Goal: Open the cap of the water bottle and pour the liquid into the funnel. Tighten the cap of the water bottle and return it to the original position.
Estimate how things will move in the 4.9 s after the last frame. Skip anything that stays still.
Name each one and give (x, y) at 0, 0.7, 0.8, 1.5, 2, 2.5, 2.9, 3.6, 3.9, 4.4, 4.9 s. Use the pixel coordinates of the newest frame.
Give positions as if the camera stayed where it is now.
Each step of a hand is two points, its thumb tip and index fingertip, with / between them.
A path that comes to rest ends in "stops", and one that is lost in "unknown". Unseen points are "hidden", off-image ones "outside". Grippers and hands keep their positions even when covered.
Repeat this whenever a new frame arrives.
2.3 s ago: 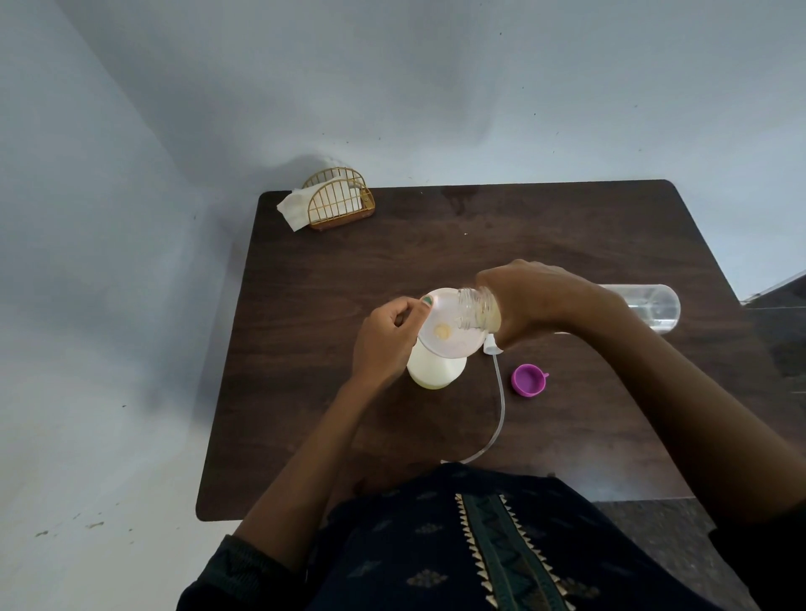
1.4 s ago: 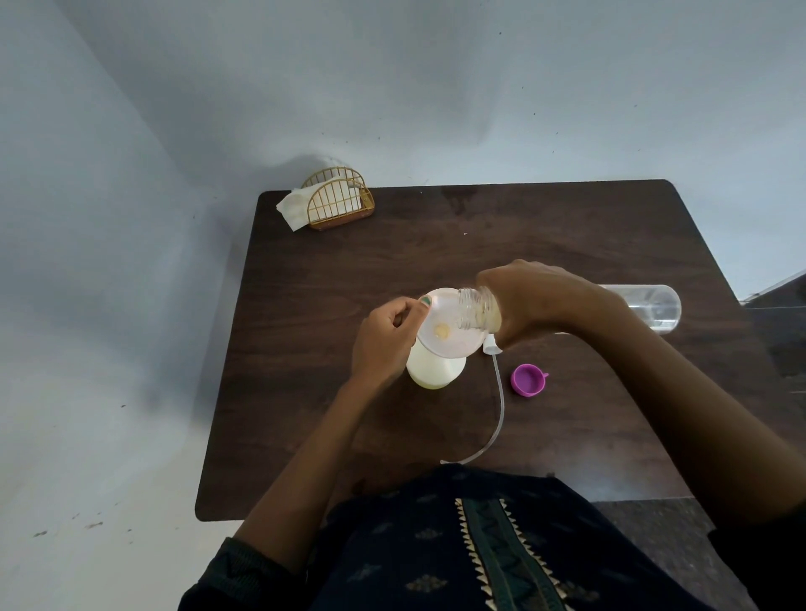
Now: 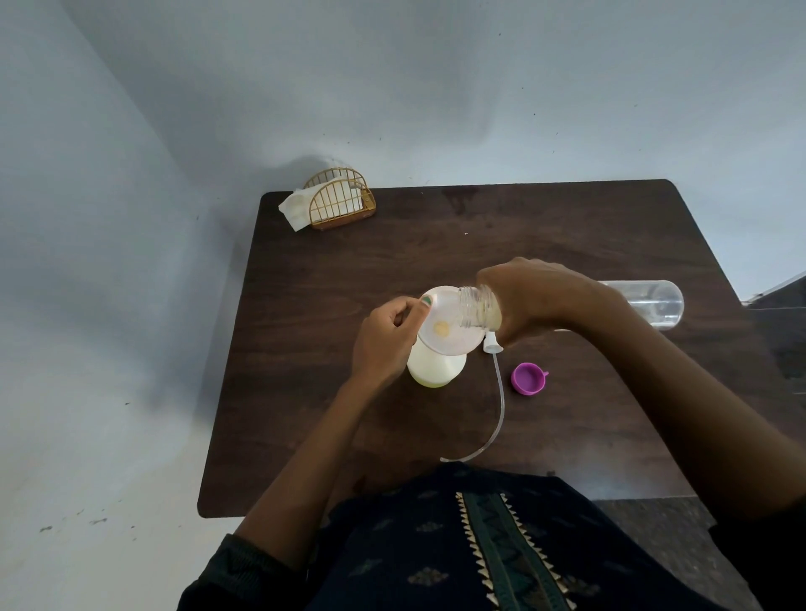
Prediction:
clear plastic water bottle: (570, 306) (570, 308) (570, 309) (562, 238) (542, 210) (488, 190) (488, 179) (492, 122) (487, 138) (483, 166) (465, 165)
purple bottle cap: (528, 379) (528, 379) (528, 379) (528, 379) (528, 379) (529, 380) (553, 293) outside outside (522, 39) (489, 40)
left hand: (426, 298)/(431, 317) (426, 298)/(431, 315) (427, 298)/(431, 316) (513, 272)/(490, 226) (547, 255)/(515, 220) (506, 226)/(473, 203) (506, 212)/(476, 191) (518, 149)/(478, 121) (516, 166)/(470, 134) (507, 194)/(469, 158) (494, 188)/(451, 159)
right hand: (491, 340)/(481, 300) (490, 341)/(483, 302) (489, 340)/(488, 304) (502, 236)/(506, 204) (540, 252)/(561, 118) (519, 409)/(525, 365) (532, 297)/(545, 283) outside (502, 47)/outside outside/(531, 7) outside/(495, 22)

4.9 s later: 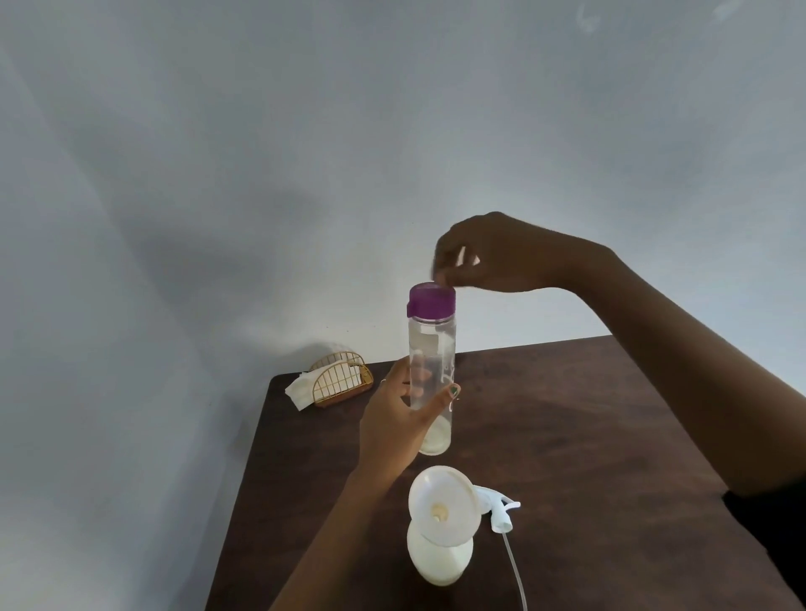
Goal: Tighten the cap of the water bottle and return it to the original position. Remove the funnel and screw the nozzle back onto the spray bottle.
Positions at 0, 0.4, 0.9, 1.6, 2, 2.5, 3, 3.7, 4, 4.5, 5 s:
clear plastic water bottle: (432, 373) (431, 381) (429, 383) (430, 389) (420, 382) (401, 341) (395, 338) stops
purple bottle cap: (432, 301) (432, 309) (428, 314) (430, 323) (419, 328) (399, 313) (391, 309) stops
left hand: (459, 385)/(426, 358) (457, 393)/(422, 366) (455, 395)/(420, 367) (452, 399)/(418, 372) (439, 392)/(412, 376) (420, 352)/(387, 339) (417, 355)/(381, 341) (404, 430)/(394, 411) (419, 530)/(410, 506) (424, 547)/(413, 520) (426, 548)/(414, 523)
right hand: (432, 273)/(437, 283) (411, 274)/(465, 292) (415, 279)/(451, 305) (419, 346)/(410, 313) (414, 351)/(402, 320) (403, 330)/(390, 304) (393, 323)/(385, 296) (426, 385)/(419, 372) (452, 468)/(442, 465) (463, 500)/(450, 503) (464, 496)/(453, 498)

